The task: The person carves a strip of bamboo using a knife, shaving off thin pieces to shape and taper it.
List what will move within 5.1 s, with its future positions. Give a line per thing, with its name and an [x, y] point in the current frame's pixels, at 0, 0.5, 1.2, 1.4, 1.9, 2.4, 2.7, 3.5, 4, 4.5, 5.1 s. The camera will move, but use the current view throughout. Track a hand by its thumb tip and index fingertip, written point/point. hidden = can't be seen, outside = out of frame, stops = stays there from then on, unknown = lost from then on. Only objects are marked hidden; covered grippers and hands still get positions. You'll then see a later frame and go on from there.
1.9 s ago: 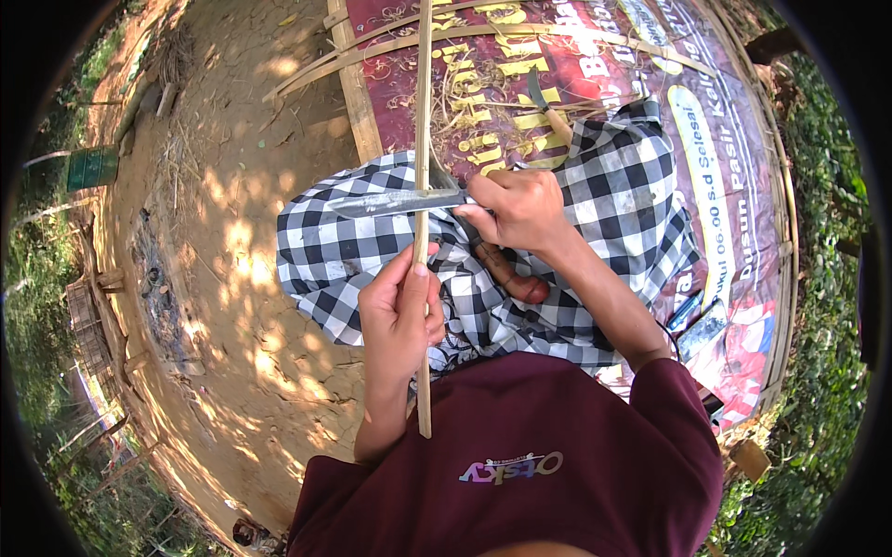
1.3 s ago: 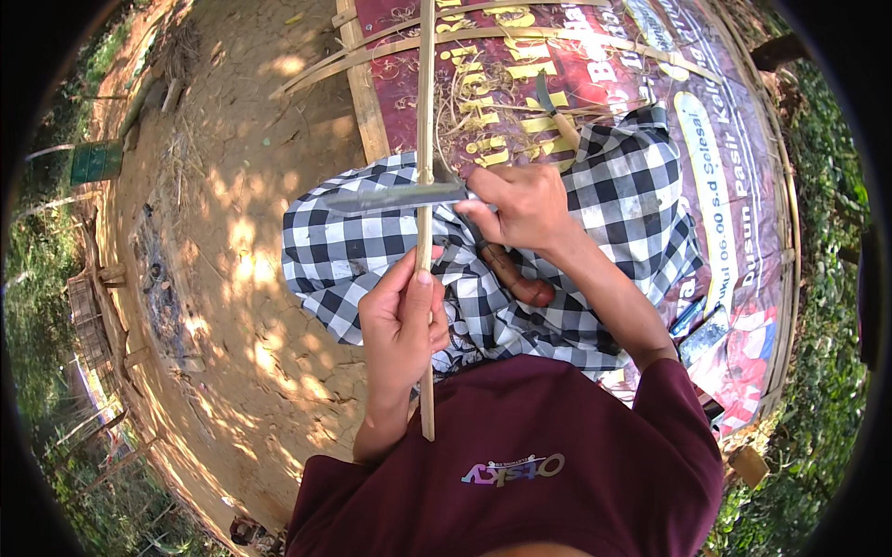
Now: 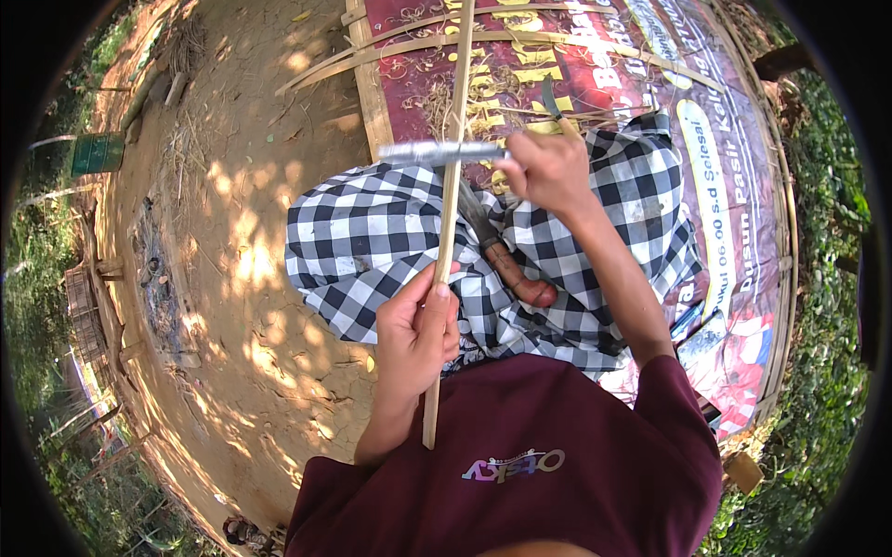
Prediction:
long bamboo strip: [450, 206] [434, 198] [468, 193] [459, 188] [480, 188] [478, 194] [477, 193] [472, 201] [520, 205] [484, 192] [479, 201]
straight steel carving knife: [468, 152] [434, 242] [468, 174] [450, 221] [491, 142] [448, 261] [460, 239] [456, 235] [630, 59] [517, 141] [471, 221]
left hand: [442, 286]/[458, 265] [437, 285]/[450, 265] [460, 291]/[473, 270] [456, 291]/[469, 269] [463, 284]/[478, 264] [469, 291]/[469, 256] [468, 282]/[468, 244] [463, 286]/[465, 254] [481, 320]/[487, 285] [466, 284]/[473, 257] [472, 275]/[478, 245]
right hand: [486, 158]/[520, 163] [457, 243]/[493, 224] [501, 155]/[531, 158] [476, 223]/[510, 198] [512, 159]/[531, 153] [483, 256]/[510, 233] [490, 246]/[520, 226] [489, 246]/[519, 230] [639, 70]/[634, 76] [539, 164]/[555, 168] [494, 228]/[526, 213]

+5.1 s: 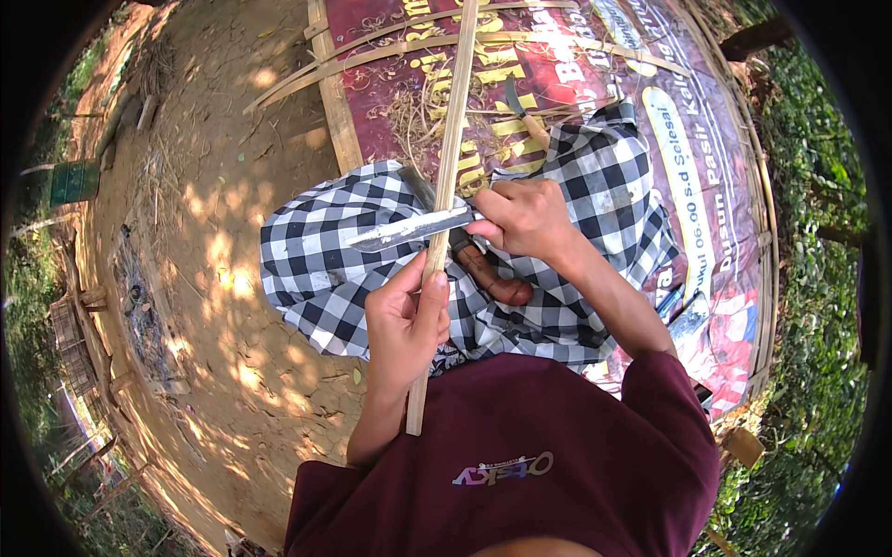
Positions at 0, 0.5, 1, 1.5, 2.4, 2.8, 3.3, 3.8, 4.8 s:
long bamboo strip: [445, 201] [410, 205] [438, 203] [411, 216] [433, 192] [455, 200] [395, 198] [425, 196] [436, 189]
straight steel carving knife: [439, 221] [528, 97] [413, 224] [560, 92] [529, 73] [447, 153] [502, 76] [399, 215] [414, 201]
left hand: [443, 275]/[447, 245] [413, 279]/[419, 249] [433, 282]/[437, 250] [409, 298]/[417, 265] [423, 281]/[434, 254] [438, 296]/[450, 270] [377, 260]/[414, 280] [408, 268]/[439, 247] [420, 277]/[434, 253]
right hand: [463, 226]/[494, 209] [544, 127]/[549, 141] [441, 235]/[472, 217] [570, 111]/[572, 125] [543, 104]/[547, 121] [471, 160]/[493, 157] [511, 104]/[519, 124] [427, 231]/[466, 214] [442, 216]/[474, 205]

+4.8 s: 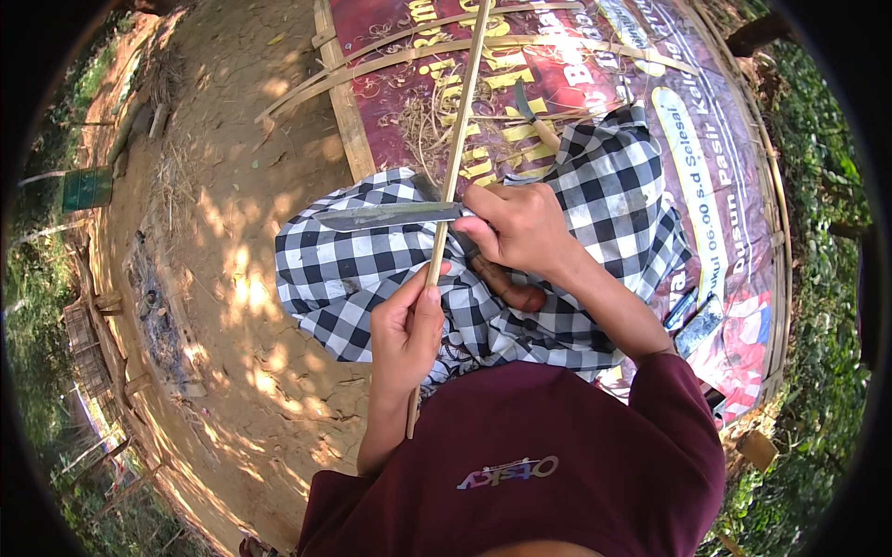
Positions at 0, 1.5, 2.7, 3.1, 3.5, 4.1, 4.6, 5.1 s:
long bamboo strip: [447, 199] [450, 197] [473, 171] [505, 142] [540, 120] [543, 113] [527, 97] [548, 94]
straight steel carving knife: [425, 212] [486, 79] [508, 28] outside outside outside outside outside
left hand: [433, 287]/[446, 263] [442, 284]/[444, 253] [436, 328]/[442, 295] [442, 344]/[450, 312] [440, 367]/[434, 336] [443, 352]/[449, 323] [429, 351]/[425, 332] [454, 338]/[449, 330]
right hand: [453, 226]/[486, 215] [494, 92]/[522, 93] [526, 42]/[550, 49] outside outside/[617, 16] outside outside [545, 26]/[562, 46]

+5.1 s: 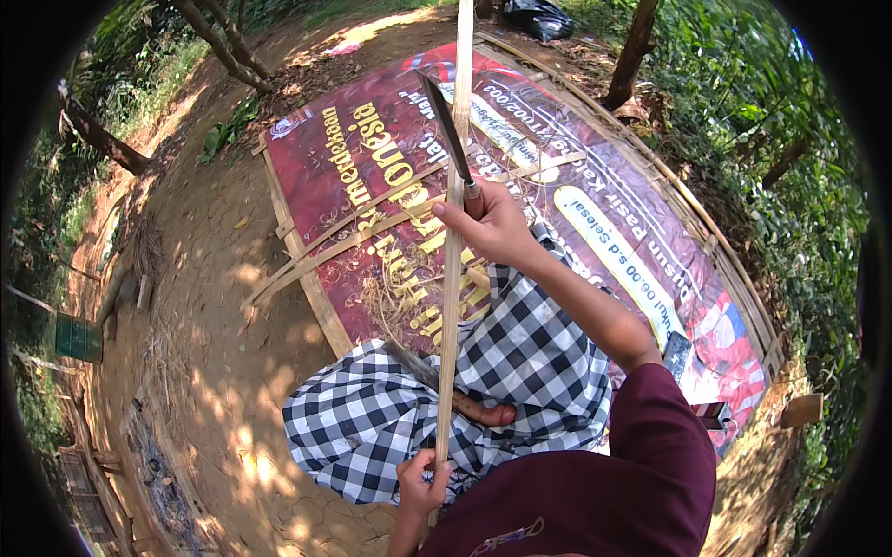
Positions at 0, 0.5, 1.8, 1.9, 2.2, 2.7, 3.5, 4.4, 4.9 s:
long bamboo strip: [453, 258] [372, 267] [387, 327] [385, 330] [389, 342] [389, 337] [399, 334] [408, 366] [400, 379]
straight steel carving knife: [454, 146] [380, 374] [389, 374] [386, 374] [422, 245] [414, 271] [453, 229] [390, 338] [412, 416]
left hand: [446, 460]/[442, 456] [394, 396]/[415, 416] [401, 401]/[418, 404] [400, 401]/[417, 403] [397, 409]/[414, 412] [407, 412]/[422, 413] [418, 417]/[429, 418] [415, 422]/[434, 435] [407, 414]/[424, 432]
right hand: [431, 215]/[448, 222] [410, 364]/[428, 320] [411, 375]/[436, 345] [409, 374]/[435, 344] [433, 262]/[458, 259] [430, 298]/[449, 299] [471, 246]/[482, 254] [410, 354]/[425, 347] [425, 412]/[444, 383]

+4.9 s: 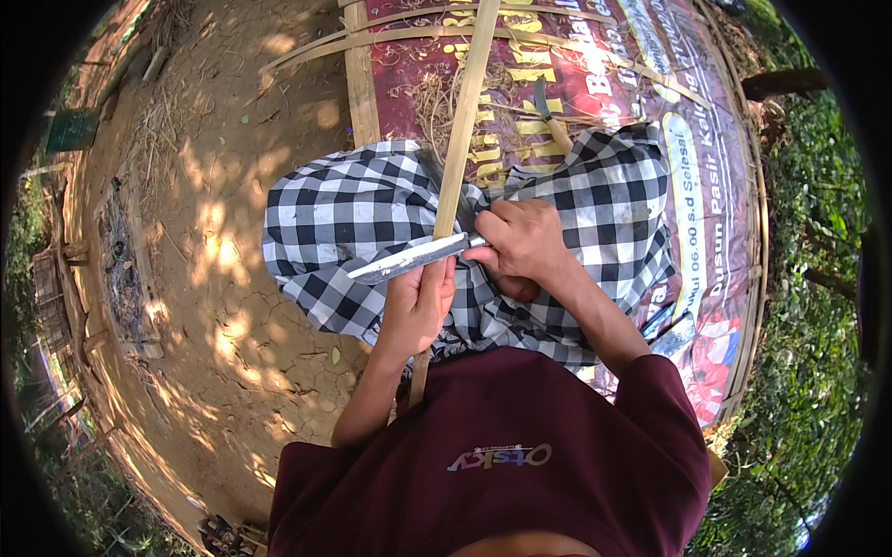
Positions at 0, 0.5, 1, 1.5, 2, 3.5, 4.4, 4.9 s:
long bamboo strip: [449, 198] [452, 194] [473, 191] [476, 185] [519, 187] [458, 178] [471, 166] [470, 161]
straight steel carving knife: [439, 249] [593, 85] [459, 231] [523, 128] [636, 50] [425, 265] [498, 175] [473, 199]
left hand: [438, 246]/[448, 276] [438, 268]/[446, 297] [451, 270]/[455, 304] [456, 265]/[460, 300] [474, 292]/[472, 324] [439, 254]/[446, 289] [444, 254]/[444, 299] [441, 260]/[440, 304]
right hand: [459, 251]/[495, 227] [597, 115]/[598, 135] [480, 232]/[517, 212] [539, 149]/[554, 161] [625, 75]/[636, 100] [458, 269]/[489, 243] [518, 154]/[557, 149] [498, 206]/[528, 188]

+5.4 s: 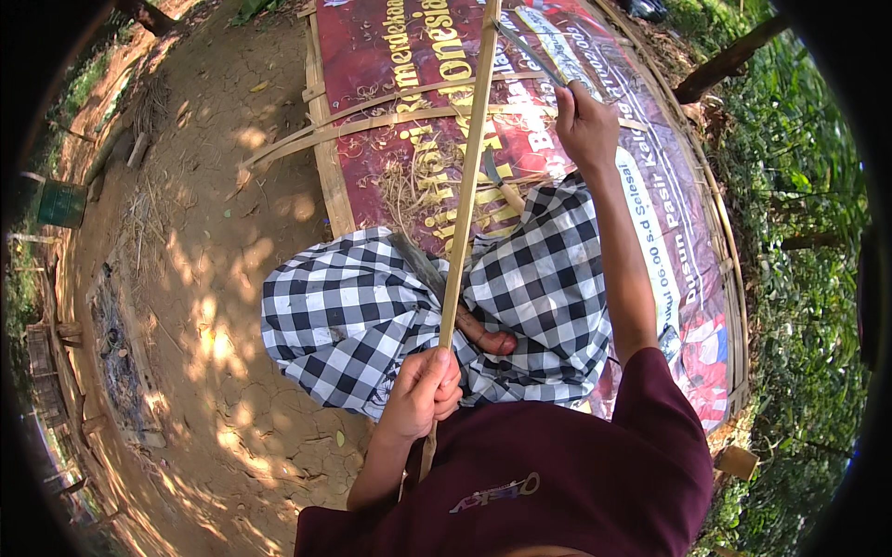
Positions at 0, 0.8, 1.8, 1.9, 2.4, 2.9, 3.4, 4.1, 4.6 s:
long bamboo strip: [463, 230] [512, 219] [430, 251] [431, 252] [438, 267] [396, 274] [415, 282] [371, 294] [397, 302]
straight steel carving knife: [546, 70] [643, 37] [412, 321] [414, 324] [428, 314] [455, 222] [407, 330] [521, 139] [396, 342]
left hand: [436, 345]/[437, 382] [463, 375]/[458, 408] [427, 325]/[445, 349] [430, 327]/[446, 351] [435, 314]/[448, 342] [393, 307]/[410, 339] [412, 322]/[431, 342] [375, 328]/[399, 349] [395, 348]/[421, 372]
right hand: [549, 89]/[563, 103] [656, 42]/[647, 51] [439, 328]/[456, 304] [440, 329]/[459, 305] [446, 309]/[478, 285] [474, 239]/[488, 237] [427, 334]/[451, 310] [537, 165]/[544, 180] [416, 344]/[436, 325]

